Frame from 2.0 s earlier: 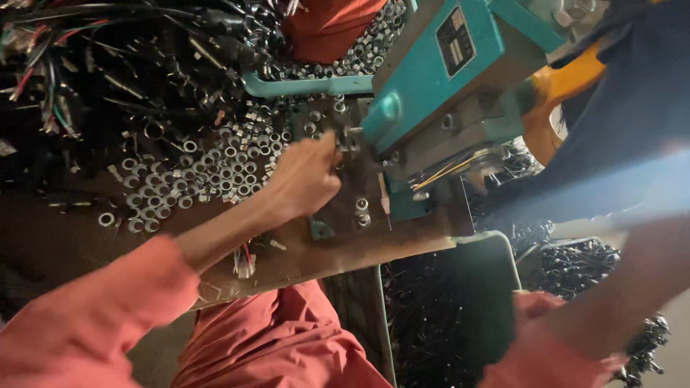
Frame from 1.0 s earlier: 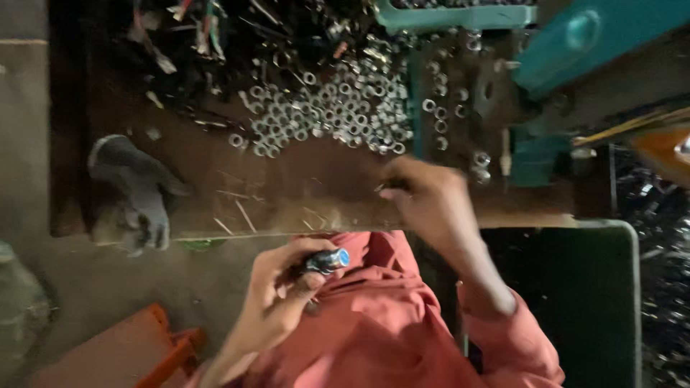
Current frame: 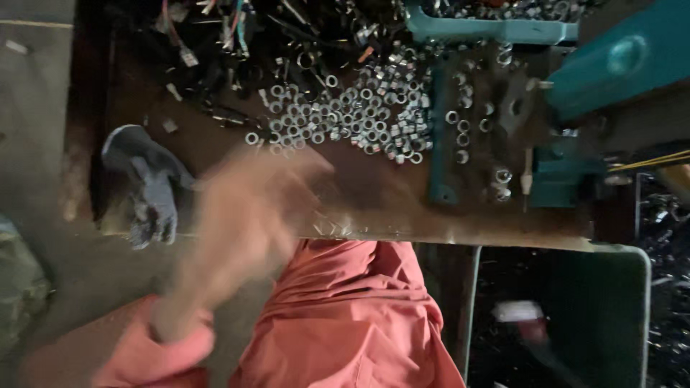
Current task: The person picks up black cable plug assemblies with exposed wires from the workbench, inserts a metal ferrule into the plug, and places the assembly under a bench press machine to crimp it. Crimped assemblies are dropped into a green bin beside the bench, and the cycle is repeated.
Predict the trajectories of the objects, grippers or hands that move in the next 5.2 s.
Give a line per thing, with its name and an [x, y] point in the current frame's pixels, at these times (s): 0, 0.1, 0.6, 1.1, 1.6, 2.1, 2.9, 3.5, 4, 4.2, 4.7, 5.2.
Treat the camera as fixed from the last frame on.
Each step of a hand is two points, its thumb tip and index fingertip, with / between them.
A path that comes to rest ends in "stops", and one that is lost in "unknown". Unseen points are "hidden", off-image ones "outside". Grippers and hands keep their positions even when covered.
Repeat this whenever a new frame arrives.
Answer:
black cable plug assembly: [544, 354] [586, 350] hidden hidden hidden hidden hidden hidden hidden hidden hidden hidden
black cable plug assembly: [223, 114] [238, 137] [319, 262] [294, 271] [111, 380] [268, 244] [482, 123] [486, 103] [292, 269] [294, 272] [329, 272] [587, 372]
black-headed keys on a ring: hidden hidden [344, 265] [315, 276] hidden hidden hidden hidden [354, 195] [379, 178] [369, 240] hidden
metal ferrule: hidden hidden hidden hidden hidden [304, 209] [499, 122] [502, 102] [311, 262] [311, 267] [343, 264] hidden
left hand: [286, 200]/[309, 170] [225, 136]/[243, 98] [299, 268]/[302, 245] [273, 284]/[278, 257] [111, 338]/[157, 317] [264, 243]/[285, 243] [467, 138]/[468, 120] [481, 104]/[475, 101] [297, 284]/[306, 262] [303, 283]/[307, 261] [325, 270]/[334, 240] [221, 108]/[234, 83]
right hand: [609, 335]/[612, 337] [620, 342]/[624, 344] [396, 260]/[411, 224] [312, 286]/[303, 263] [315, 181]/[310, 164] [313, 208]/[301, 196] outside outside [355, 197]/[364, 177] [386, 191]/[387, 168] [362, 237]/[373, 247] outside

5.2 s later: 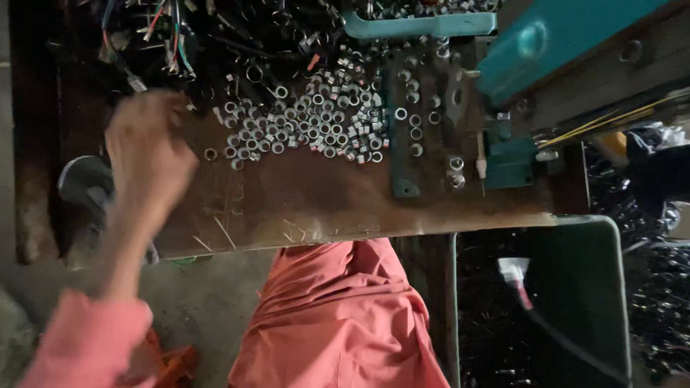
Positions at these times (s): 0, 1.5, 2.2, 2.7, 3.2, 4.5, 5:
black cable plug assembly: hidden [262, 275] [135, 277] [171, 297] [262, 251] [402, 153] [294, 312]
black-headed keys on a ring: hidden [281, 276] [290, 195] [284, 193] [277, 190] hidden [342, 192]
metal ferrule: hidden hidden hidden hidden [263, 242] [423, 147] [310, 309]
left hand: [174, 130]/[184, 103] [244, 297]/[260, 260] [178, 304]/[140, 236] [186, 311]/[193, 249] [253, 262]/[270, 242] [390, 153]/[377, 170] [288, 321]/[306, 291]
right hand: [653, 323]/[682, 337] [296, 281]/[290, 269] [279, 216]/[295, 204] [252, 160]/[256, 152] [275, 248]/[267, 238] [567, 242]/[632, 215] [339, 200]/[334, 174]

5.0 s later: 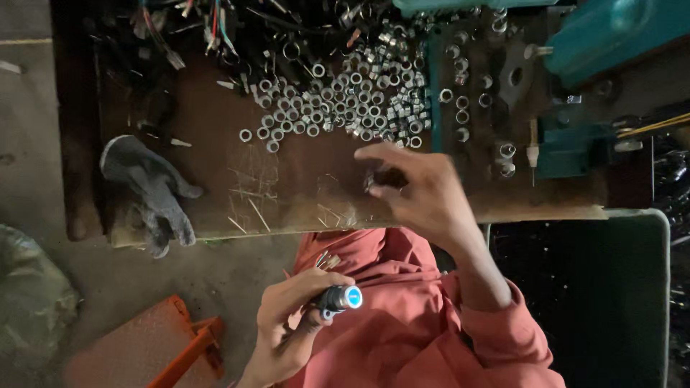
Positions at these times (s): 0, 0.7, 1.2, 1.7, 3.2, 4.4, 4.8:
black cable plug assembly: [335, 300] [339, 278] [359, 257] hidden hidden hidden hidden
black cable plug assembly: hidden hidden hidden hidden [297, 281] [283, 256] [435, 136]
black-headed keys on a ring: [382, 179] [368, 243] [372, 226] hidden hidden hidden hidden
black-headed keys on a ring: hidden hidden hidden hidden [318, 279] [333, 166] [333, 166]
metal ferrule: [351, 297] [355, 272] [374, 248] hidden hidden hidden hidden
metal ferrule: hidden hidden hidden hidden hidden [301, 252] [451, 132]
left hand: [331, 309]/[345, 279] [329, 293]/[338, 266] [357, 273]/[360, 231] [177, 125]/[142, 95] [299, 289]/[294, 277] [281, 266]/[297, 246] [420, 155]/[415, 137]
right hand: [379, 188]/[375, 160] [382, 254]/[386, 246] [376, 228]/[390, 211] unknown

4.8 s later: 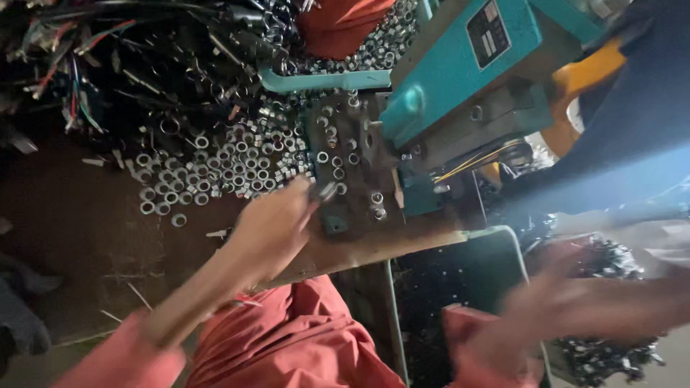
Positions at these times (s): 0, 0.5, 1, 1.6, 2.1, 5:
black cable plug assembly: [315, 196] [345, 145] [286, 211] [173, 357] [190, 344] hidden
black-headed keys on a ring: [225, 234] hidden hidden [240, 236] [251, 301] hidden
metal ferrule: [328, 191] [355, 142] [306, 205] [192, 341] [211, 329] hidden
orange press lever with dark cloth: [588, 73] [579, 86] hidden hidden hidden hidden
left hand: [305, 214]/[298, 199] [342, 174]/[338, 144] [279, 238]/[276, 224] [184, 364]/[184, 335] [189, 357]/[190, 328] [226, 338]/[235, 315]
right hand: [556, 243]/[585, 233] [599, 175]/[624, 162] unknown

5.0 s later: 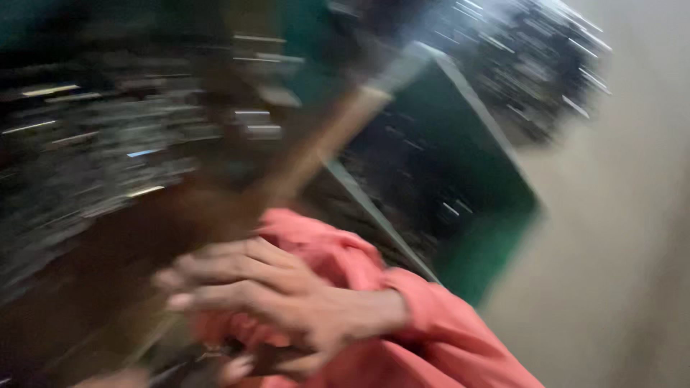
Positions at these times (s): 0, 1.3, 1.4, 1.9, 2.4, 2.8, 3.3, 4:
black cable plug assembly: [178, 375] outside [95, 364] [94, 326] [165, 213] [147, 50] [58, 122] [170, 313]
black-headed keys on a ring: hidden [70, 268] [70, 268] [70, 268] [70, 268] [70, 268] [70, 268] [200, 198]
metal ferrule: hidden hidden hidden [112, 307] [190, 187] [155, 37] [87, 106] [179, 294]
left hand: [157, 356]/[146, 333] outside/[93, 383] outside/[109, 341] [64, 357]/[122, 322] [176, 228]/[173, 197] [171, 94]/[146, 65] [71, 148]/[77, 165] [183, 324]/[158, 296]
right hand: [232, 353]/[213, 301] [107, 206]/[97, 195] [104, 199]/[91, 194] [123, 297]/[112, 292] [294, 130]/[311, 97] outside [405, 81]/[432, 19] [173, 266]/[159, 230]

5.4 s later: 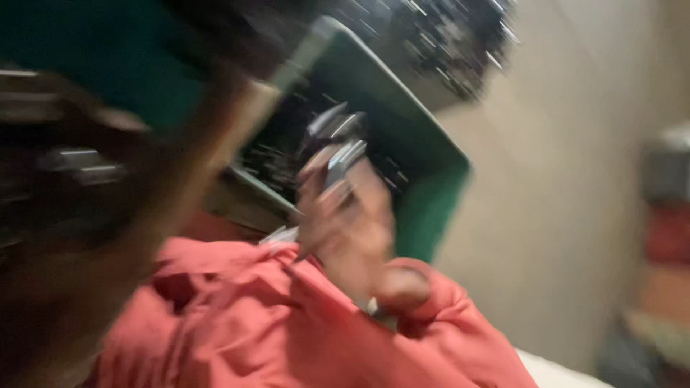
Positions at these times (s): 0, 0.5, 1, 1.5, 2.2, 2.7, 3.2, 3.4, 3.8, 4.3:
black cable plug assembly: hidden hidden hidden outside outside outside outside outside [95, 361] outside
black-headed keys on a ring: hidden hidden hidden outside [39, 325] stops
metal ferrule: hidden hidden hidden hidden hidden hidden outside [62, 381] [119, 346] outside
right hand: [366, 178]/[331, 178] [362, 199]/[381, 180] [218, 245]/[200, 218] outside [16, 237]/outside [20, 261]/[5, 239] [33, 379]/[31, 385] [41, 366]/[37, 377] [75, 346]/[92, 349] outside

